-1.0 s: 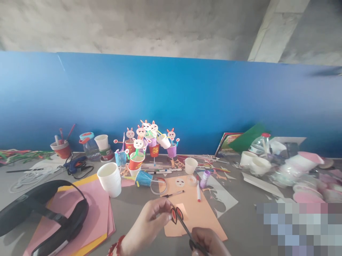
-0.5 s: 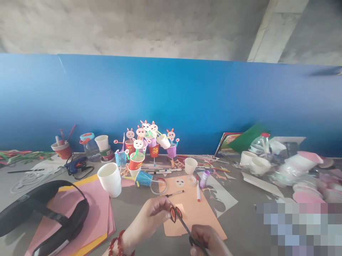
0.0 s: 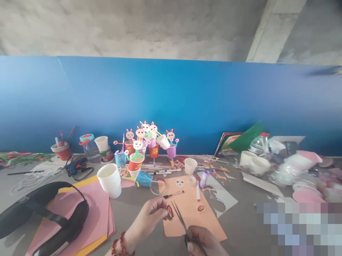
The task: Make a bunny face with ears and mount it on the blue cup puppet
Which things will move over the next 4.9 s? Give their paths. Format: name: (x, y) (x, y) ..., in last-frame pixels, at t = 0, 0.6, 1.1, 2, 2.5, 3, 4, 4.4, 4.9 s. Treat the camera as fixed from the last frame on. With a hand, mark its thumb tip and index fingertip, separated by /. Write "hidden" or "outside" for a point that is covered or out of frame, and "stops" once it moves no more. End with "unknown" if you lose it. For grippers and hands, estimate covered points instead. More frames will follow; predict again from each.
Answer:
black-handled scissors: (185, 230) (189, 203) (192, 203) (184, 228) (184, 230) (185, 231) (192, 207) (186, 208) (185, 219)
red and black paper bunny ear: (169, 211) (176, 225) (176, 217) (171, 210) (171, 211) (171, 212) (176, 216) (176, 229) (174, 219)
left hand: (168, 213)/(170, 215) (176, 226)/(174, 229) (174, 215)/(174, 221) (173, 210)/(171, 218) (174, 211)/(169, 219) (172, 212)/(170, 218) (176, 217)/(174, 225) (178, 221)/(173, 231) (175, 211)/(169, 224)
right hand: (189, 237)/(190, 243) (178, 217)/(181, 212) (178, 216)/(183, 211) (183, 240)/(189, 249) (184, 242)/(190, 248) (178, 243)/(192, 248) (179, 213)/(180, 218) (176, 221)/(180, 226) unknown

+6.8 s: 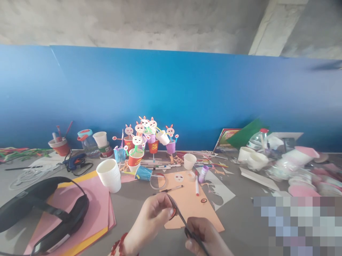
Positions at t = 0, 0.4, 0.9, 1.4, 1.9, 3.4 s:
black-handled scissors: (186, 225) (186, 225) (208, 209) (202, 196) (199, 197) (221, 197)
left hand: (174, 211)/(170, 216) (174, 209)/(170, 215) (172, 209)/(172, 215) (168, 209)/(170, 214) (165, 204)/(169, 209) (192, 199)/(193, 202)
right hand: (185, 241)/(196, 242) (180, 242)/(197, 241) (198, 217)/(203, 222) (210, 204)/(205, 198) (211, 205)/(203, 197) (209, 201)/(212, 196)

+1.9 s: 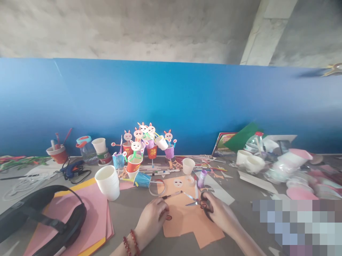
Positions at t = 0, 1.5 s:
black-handled scissors: (198, 202) (219, 201)
left hand: (165, 211)/(169, 216) (191, 204)/(192, 207)
right hand: (210, 210)/(202, 202) (208, 206)/(211, 200)

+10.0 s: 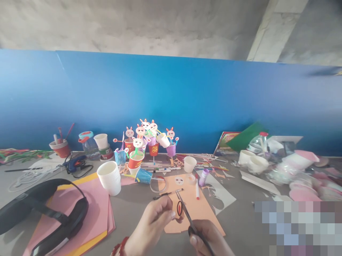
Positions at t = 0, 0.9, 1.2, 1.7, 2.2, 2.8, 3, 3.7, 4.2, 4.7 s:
black-handled scissors: (191, 223) (193, 208) (194, 204) (197, 204) (192, 213) (186, 219) (186, 218) (186, 217) (186, 218) (188, 221)
red and black paper bunny ear: (180, 208) (178, 208) (184, 222) (181, 211) (176, 205) stops
left hand: (176, 211)/(176, 221) (172, 212)/(171, 216) (174, 222)/(173, 226) (180, 205)/(178, 210) (178, 204)/(176, 214) (179, 204)/(178, 214) (180, 203)/(178, 213) (179, 202)/(176, 212) (179, 202)/(178, 212) (181, 203)/(179, 213)

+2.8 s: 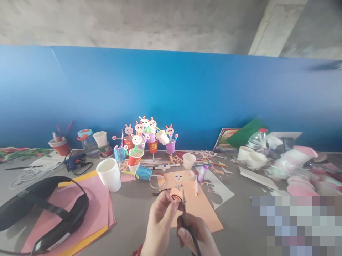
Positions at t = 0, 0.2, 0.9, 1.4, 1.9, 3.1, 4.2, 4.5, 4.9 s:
black-handled scissors: (184, 213) (184, 212) (184, 211) (185, 212) (187, 216) (189, 218) (191, 221) stops
red and black paper bunny ear: (176, 198) (177, 197) (176, 197) (176, 197) (176, 198) (177, 200) (177, 202) (178, 202) (178, 206)
left hand: (178, 199)/(177, 208) (178, 198)/(177, 208) (178, 197)/(174, 207) (178, 197)/(177, 206) (180, 198)/(177, 207) (182, 200)/(182, 206) (178, 205)/(178, 208) (179, 204)/(179, 208) (178, 207)/(181, 213)
right hand: (180, 228)/(183, 240) (181, 226)/(183, 239) (180, 224)/(183, 236) (181, 226)/(186, 239) (185, 230)/(189, 237) (187, 231)/(195, 238) (188, 235)/(200, 240) (187, 236)/(198, 243) (189, 239)/(196, 245)

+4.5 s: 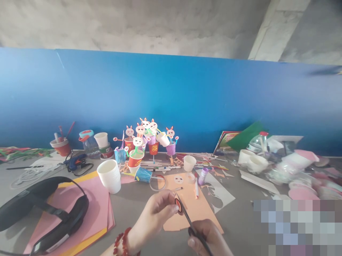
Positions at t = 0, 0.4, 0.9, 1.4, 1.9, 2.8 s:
black-handled scissors: (190, 224) (189, 226) (190, 225) (190, 224) (191, 224) (196, 218)
right hand: (187, 239)/(198, 248) (189, 243)/(196, 250) (189, 241)/(200, 248) (191, 240)/(201, 247) (191, 240)/(201, 246) (194, 231)/(200, 244)

